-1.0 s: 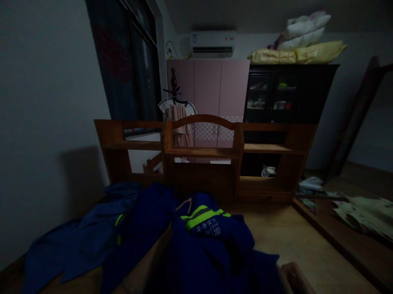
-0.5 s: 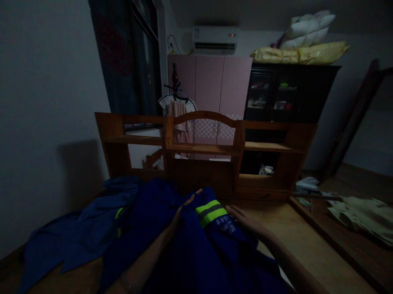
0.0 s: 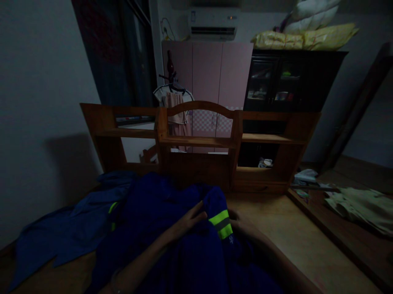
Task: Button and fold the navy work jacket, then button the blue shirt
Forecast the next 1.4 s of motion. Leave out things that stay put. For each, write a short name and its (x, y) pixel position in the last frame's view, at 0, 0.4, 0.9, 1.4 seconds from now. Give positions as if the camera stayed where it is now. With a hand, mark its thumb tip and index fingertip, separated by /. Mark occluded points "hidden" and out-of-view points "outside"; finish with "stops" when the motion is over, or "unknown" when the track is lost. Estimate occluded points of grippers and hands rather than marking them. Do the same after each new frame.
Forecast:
navy work jacket with neon stripes: (187, 237) (186, 243) (188, 246) (187, 246)
left hand: (205, 214)/(208, 200) (208, 217)/(212, 200) (221, 249)/(229, 221) (190, 199)/(184, 193)
right hand: (221, 220)/(214, 210) (229, 219)/(227, 220) (243, 198)/(244, 187) (247, 215)/(246, 214)

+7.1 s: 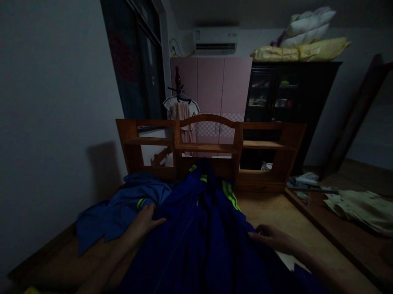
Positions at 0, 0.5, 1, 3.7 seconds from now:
navy work jacket with neon stripes: (203, 233) (212, 240) (209, 239) (202, 247)
left hand: (166, 217)/(157, 211) (128, 179)/(127, 177) (152, 187)/(149, 180) (188, 229)/(190, 218)

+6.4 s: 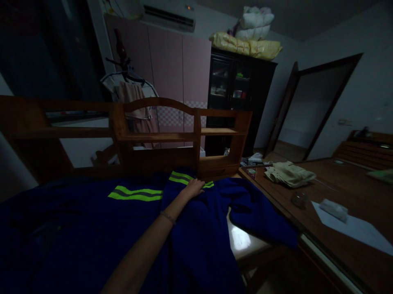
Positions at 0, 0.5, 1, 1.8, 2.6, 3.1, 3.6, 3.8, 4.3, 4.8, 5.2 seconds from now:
navy work jacket with neon stripes: (169, 237) (180, 235) (174, 235) (170, 215) (170, 221) (170, 219) (174, 217) (175, 218) (174, 220) stops
left hand: (203, 191)/(206, 185) (207, 174)/(205, 169) (169, 186)/(167, 184) (163, 193)/(159, 185) (170, 195)/(171, 194) (168, 194)/(167, 194) (171, 189)/(170, 189) (170, 190)/(170, 189) (171, 190)/(172, 189) (173, 189)/(174, 189) (172, 190)/(171, 191)

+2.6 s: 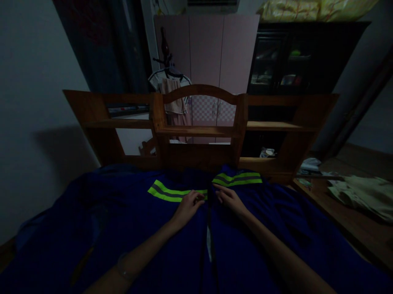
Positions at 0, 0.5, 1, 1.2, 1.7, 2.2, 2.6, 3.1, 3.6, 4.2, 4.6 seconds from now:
navy work jacket with neon stripes: (203, 233) (203, 233) (208, 231) (209, 232) (209, 236) (208, 237) (208, 238) stops
right hand: (217, 192)/(212, 186) (212, 198)/(208, 200) (217, 193)/(212, 190) (215, 194)/(211, 190) (214, 195)/(210, 194) (212, 198)/(213, 195) (212, 200)/(209, 198) (212, 200)/(209, 197) stops

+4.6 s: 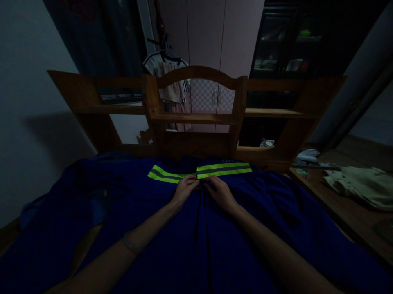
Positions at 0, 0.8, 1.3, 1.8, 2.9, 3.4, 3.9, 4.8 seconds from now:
navy work jacket with neon stripes: (202, 222) (202, 222) (202, 222) (203, 224) (203, 224) (202, 223) (195, 225) (200, 233)
left hand: (201, 181)/(197, 179) (203, 182)/(198, 180) (203, 186)/(200, 180) (202, 185)/(202, 180) (203, 184)/(201, 180) (202, 180)/(199, 179) (199, 177)/(197, 177) (209, 212)/(206, 184)
right hand: (207, 185)/(203, 181) (208, 183)/(206, 183) (207, 185)/(204, 185) (206, 183)/(206, 183) (207, 183)/(209, 182) (209, 181)/(208, 181) (212, 262)/(216, 244) unknown

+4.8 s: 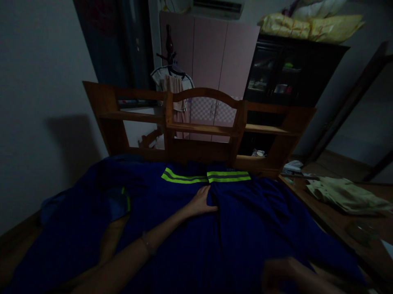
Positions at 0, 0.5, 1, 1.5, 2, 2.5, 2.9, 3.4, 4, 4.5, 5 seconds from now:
navy work jacket with neon stripes: (209, 227) (209, 220) (212, 215) (212, 219) stops
left hand: (217, 209)/(213, 186) (215, 211)/(212, 191) (213, 209)/(214, 205) (211, 207)/(215, 208) (213, 204)/(217, 206) (215, 204)/(218, 205) (216, 203)/(219, 205) (217, 204)/(219, 206) (219, 203)/(222, 202) stops

